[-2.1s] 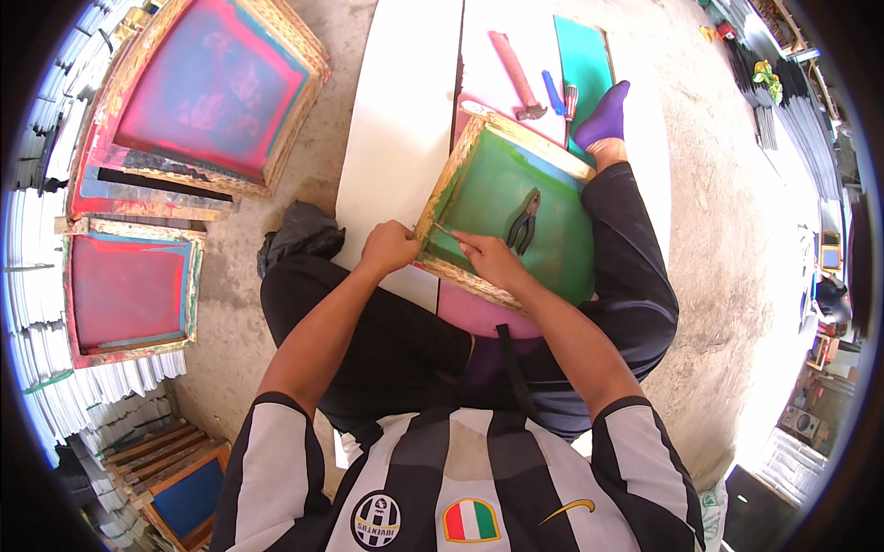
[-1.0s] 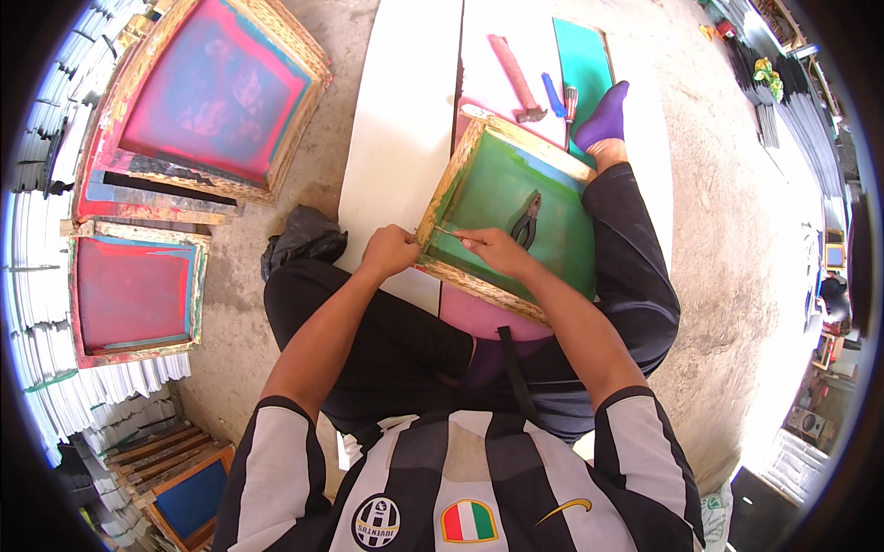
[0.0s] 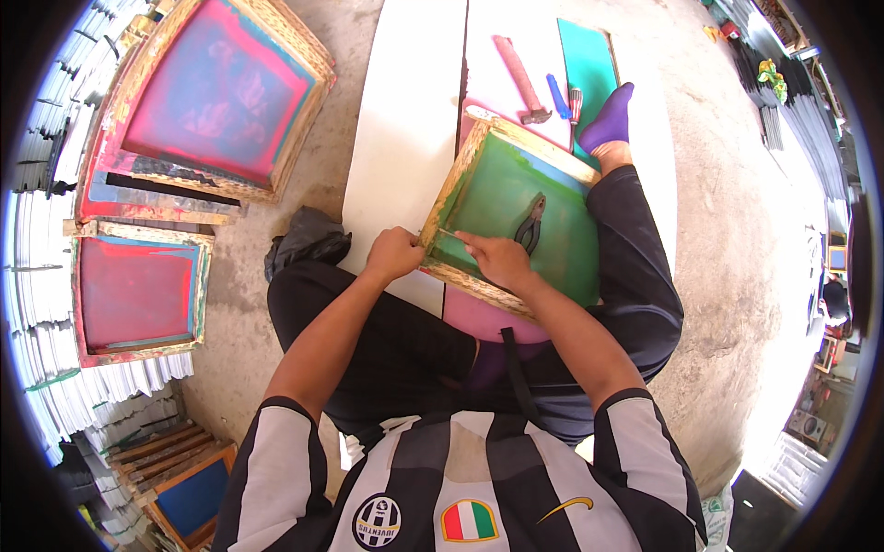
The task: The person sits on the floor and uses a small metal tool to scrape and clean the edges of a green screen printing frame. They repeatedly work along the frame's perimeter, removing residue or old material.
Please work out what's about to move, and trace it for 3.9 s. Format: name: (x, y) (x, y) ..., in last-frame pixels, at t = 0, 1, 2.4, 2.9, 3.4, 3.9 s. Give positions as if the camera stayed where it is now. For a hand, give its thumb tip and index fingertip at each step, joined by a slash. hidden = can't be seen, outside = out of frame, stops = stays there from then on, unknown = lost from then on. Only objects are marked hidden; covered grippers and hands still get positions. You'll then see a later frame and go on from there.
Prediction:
small red-handled screwdriver: (460, 240) (463, 240) (463, 222) stops
left hand: (415, 250)/(416, 250) (413, 247)/(414, 247) (432, 244)/(427, 236) (440, 248)/(425, 241) (446, 249)/(433, 237) (443, 244)/(434, 234)
right hand: (468, 248)/(459, 235) (465, 233)/(454, 236) (472, 235)/(464, 218) (470, 234)/(464, 220) stops

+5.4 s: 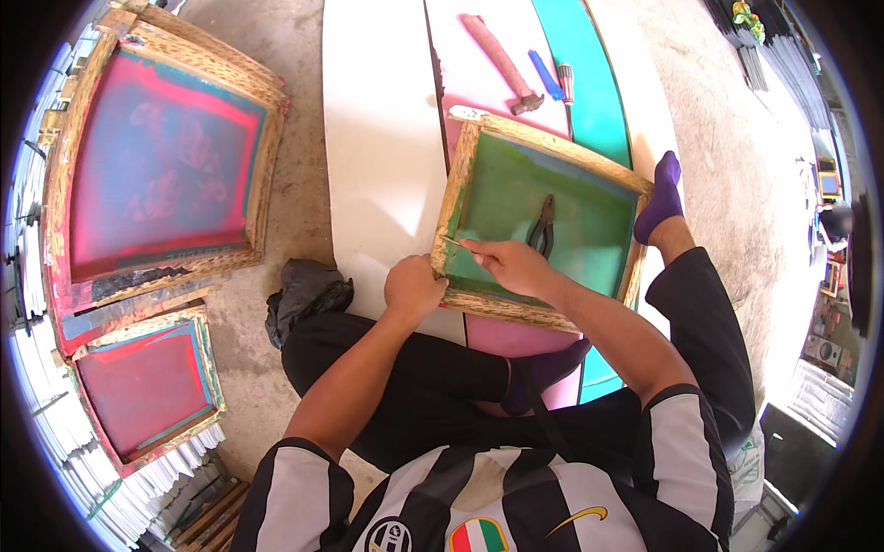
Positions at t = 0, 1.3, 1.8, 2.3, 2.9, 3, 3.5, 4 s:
right hand: (479, 259)/(462, 241) (473, 248)/(455, 234) (473, 243)/(472, 247) (465, 237)/(466, 241) (485, 258)/(473, 239) stops

